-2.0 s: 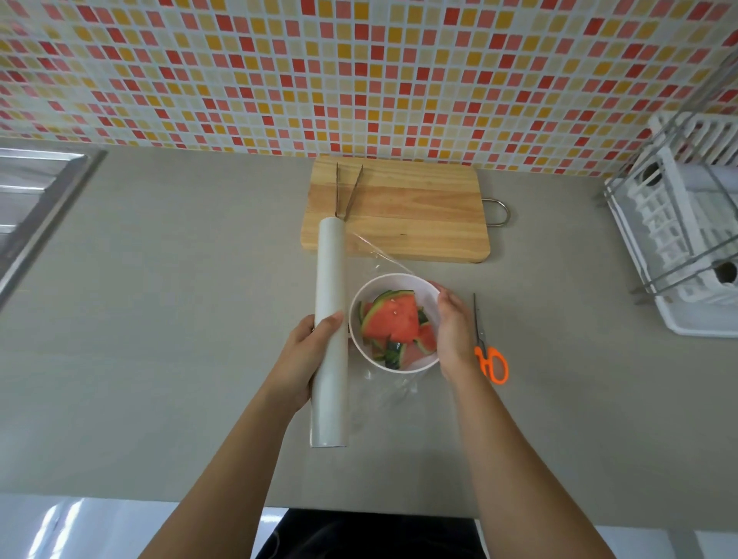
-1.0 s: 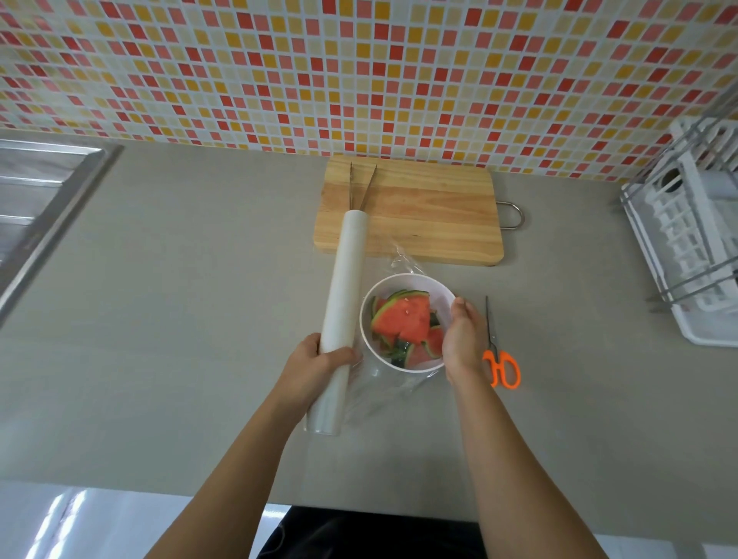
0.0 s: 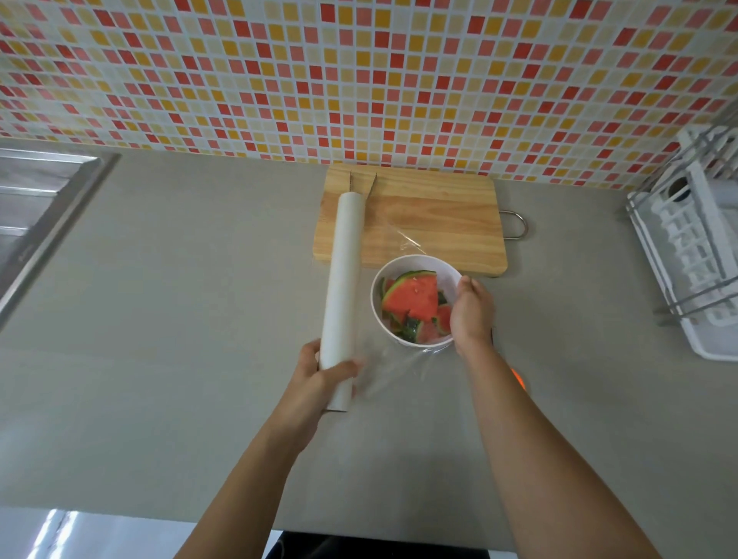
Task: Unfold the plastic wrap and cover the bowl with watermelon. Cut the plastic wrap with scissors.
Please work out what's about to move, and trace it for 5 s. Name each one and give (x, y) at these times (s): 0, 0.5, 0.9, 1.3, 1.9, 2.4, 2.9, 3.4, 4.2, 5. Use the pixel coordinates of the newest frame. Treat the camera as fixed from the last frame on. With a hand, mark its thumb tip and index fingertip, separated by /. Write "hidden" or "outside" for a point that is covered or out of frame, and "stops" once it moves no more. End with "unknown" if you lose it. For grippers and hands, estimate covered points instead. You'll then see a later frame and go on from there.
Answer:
plastic wrap roll: (343, 297) (338, 299) (338, 289) (336, 292) (336, 293) (335, 292) (332, 295) stops
orange-handled scissors: (515, 376) (515, 376) (515, 376) (515, 376) (507, 360) (373, 474) (339, 556) (316, 499) (317, 470) (322, 415)
clear plastic wrap sheet: (404, 302) (402, 303) (399, 301) (398, 304) (397, 304) (397, 308) (393, 313) (391, 312) (389, 309) (389, 305)
left hand: (361, 365)/(342, 346) (339, 364)/(332, 372) (336, 366)/(326, 380) (332, 363)/(327, 380) (327, 362)/(327, 379) (326, 358)/(329, 370) (326, 357)/(329, 374) (325, 358)/(325, 381) (326, 354)/(327, 376) (324, 358)/(334, 372)
right hand: (466, 280)/(450, 287) (465, 279)/(450, 285) (464, 278)/(450, 280) (516, 331)/(503, 332) (490, 362)/(494, 339) (355, 450)/(363, 433) (330, 509)/(343, 508) (307, 477)/(319, 472) (314, 458)/(321, 456) (325, 400)/(330, 409)

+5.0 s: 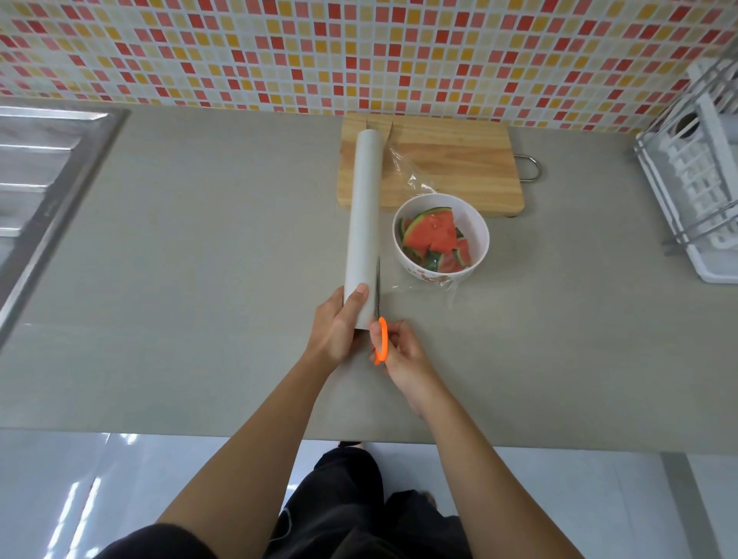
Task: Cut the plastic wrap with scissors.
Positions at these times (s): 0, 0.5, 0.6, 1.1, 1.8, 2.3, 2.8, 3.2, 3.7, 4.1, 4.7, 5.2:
plastic wrap roll: (363, 227) (363, 225) (362, 224) (361, 228) (359, 234) (349, 238) (346, 238) (337, 241) (326, 247) (320, 250) (310, 245) (313, 245)
orange-handled scissors: (381, 319) (386, 289) (384, 286) (383, 276) (378, 262) (368, 262) (364, 248) (356, 244) (352, 234) (349, 232) (340, 221) (346, 224)
left hand: (364, 287)/(370, 303) (364, 284)/(368, 302) (364, 282)/(368, 301) (359, 286)/(369, 299) (350, 289)/(360, 299) (339, 295)/(351, 305) (333, 295)/(343, 305) (321, 298)/(334, 307) (308, 305)/(320, 315) (301, 309)/(314, 318) (286, 301)/(296, 317) (288, 302)/(300, 315)
right hand: (369, 322)/(371, 333) (375, 289)/(378, 302) (374, 286)/(376, 300) (372, 283)/(375, 291) (369, 260)/(367, 280) (356, 261)/(356, 281) (353, 243)/(349, 269) (346, 239)/(340, 262) (343, 228)/(342, 252) (339, 222)/(339, 249) (329, 220)/(329, 247) (335, 215)/(336, 244)

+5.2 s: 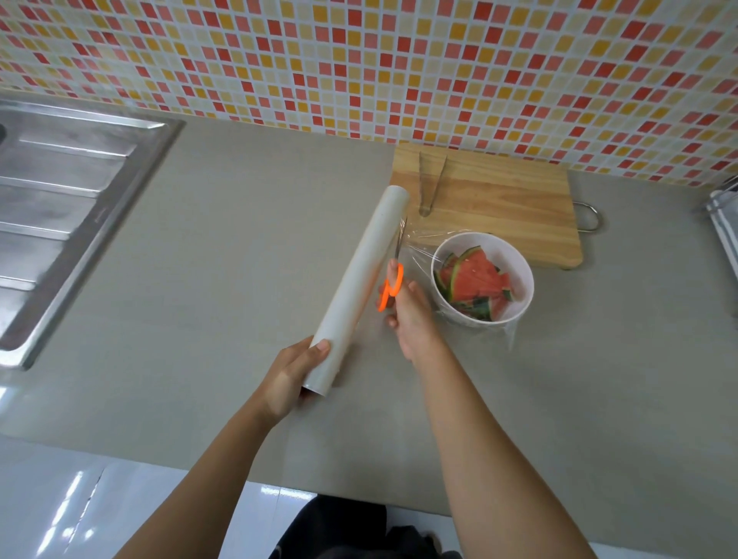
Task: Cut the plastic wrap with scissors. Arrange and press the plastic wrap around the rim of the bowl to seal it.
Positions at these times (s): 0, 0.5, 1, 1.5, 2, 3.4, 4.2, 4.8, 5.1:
plastic wrap roll: (359, 286) (350, 290) (342, 290) (313, 281) (305, 286) stops
white bowl of watermelon: (482, 279) (482, 279) (482, 279) (482, 279) (482, 279) (480, 303) (491, 322) stops
orange-handled scissors: (395, 267) (395, 254) (389, 242) (384, 237) (352, 320) stops
clear plastic wrap sheet: (468, 275) (467, 274) (467, 273) (472, 275) (472, 275) (477, 302) (480, 321) stops
left hand: (328, 345)/(338, 358) (320, 349)/(330, 361) (307, 348)/(316, 364) (286, 342)/(294, 358) (286, 335)/(282, 341) (408, 270)/(424, 288) (431, 256)/(430, 279) (449, 263)/(441, 287) (446, 259)/(446, 281)
right hand: (386, 257)/(382, 287) (386, 242)/(382, 273) (378, 227)/(373, 261) (370, 231)/(369, 254) (352, 323)/(366, 320) (562, 276)/(508, 287) (537, 264)/(531, 287) (527, 260)/(528, 272) (527, 257)/(525, 269)

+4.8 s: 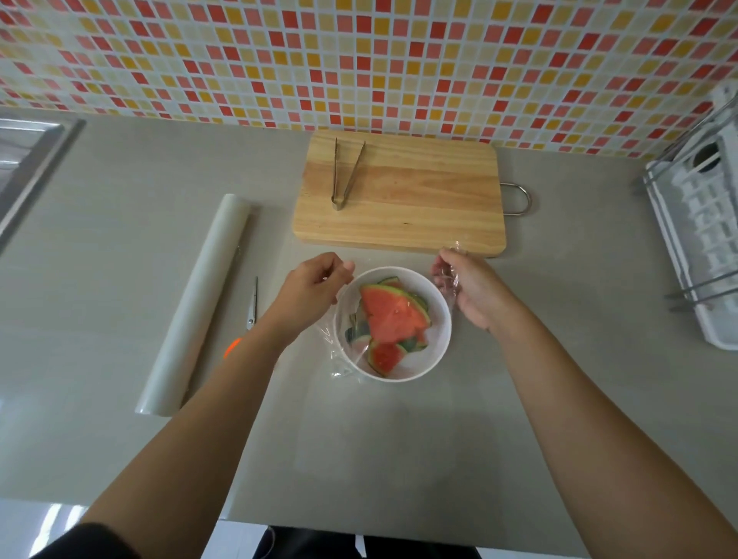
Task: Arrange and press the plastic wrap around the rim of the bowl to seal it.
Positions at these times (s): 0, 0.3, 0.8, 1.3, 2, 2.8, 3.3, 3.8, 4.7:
left hand: (348, 262)/(343, 288) (344, 258)/(346, 282) (342, 253)/(339, 278) (340, 264)/(346, 284) (348, 297)/(363, 280) (351, 302)/(364, 284) stops
right hand: (439, 251)/(436, 266) (439, 248)/(436, 262) (444, 242)/(441, 235) (445, 251)/(433, 257) (445, 282)/(452, 255) (486, 291)/(475, 282) (458, 272)/(423, 257) (461, 258)/(408, 275) (451, 255)/(412, 299)

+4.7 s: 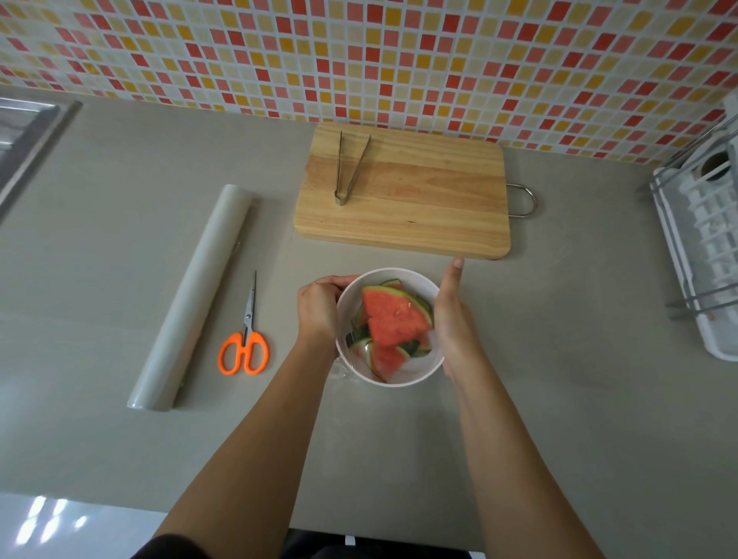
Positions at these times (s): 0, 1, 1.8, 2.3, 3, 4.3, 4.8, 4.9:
white bowl of watermelon: (393, 327) (393, 334) (415, 331) (418, 330) (419, 329) (424, 327) stops
clear plastic wrap sheet: (392, 327) (388, 334) (414, 331) (416, 327) (417, 325) stops
left hand: (351, 302)/(366, 285) (296, 289)/(313, 312) (368, 267)/(369, 308) (366, 260)/(378, 277) (395, 242)/(399, 272) (345, 265)/(359, 255) (377, 263)/(406, 281) (377, 257)/(406, 282)
right hand: (457, 256)/(413, 298) (447, 263)/(408, 278) (462, 276)/(448, 316) (465, 269)/(453, 287) (461, 263)/(436, 274) (473, 265)/(441, 253) (481, 254)/(424, 271) (484, 252)/(422, 274)

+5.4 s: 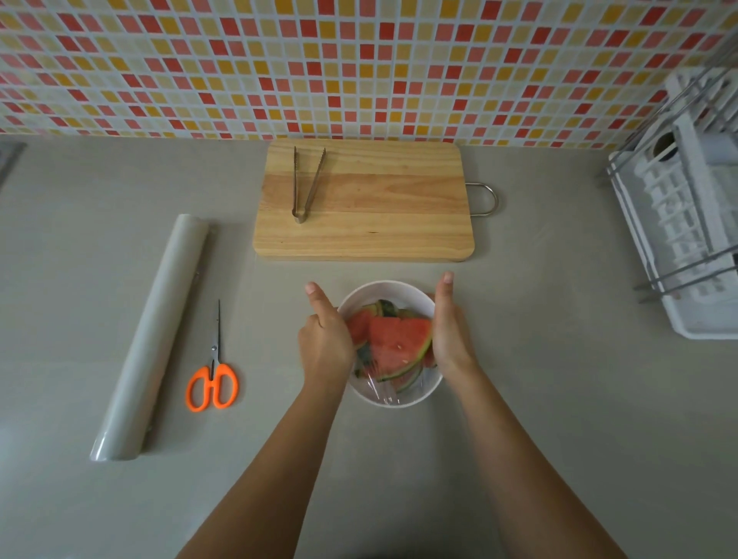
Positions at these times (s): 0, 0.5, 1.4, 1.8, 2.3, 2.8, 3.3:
white bowl of watermelon: (389, 343) (385, 340) (383, 342) (376, 335) (376, 329) (355, 318) (356, 314)
clear plastic wrap sheet: (389, 343) (385, 340) (383, 342) (376, 335) (376, 329) (355, 318) (356, 314)
left hand: (305, 290)/(335, 311) (296, 292)/(328, 294) (296, 323)/(331, 313) (314, 340)/(308, 319) (295, 352)/(297, 325) (264, 300)/(303, 283) (287, 303)/(323, 291)
right hand: (446, 273)/(413, 312) (456, 269)/(418, 267) (429, 263)/(396, 279) (453, 312)/(417, 290) (461, 275)/(432, 261) (436, 297)/(386, 288) (427, 291)/(389, 279)

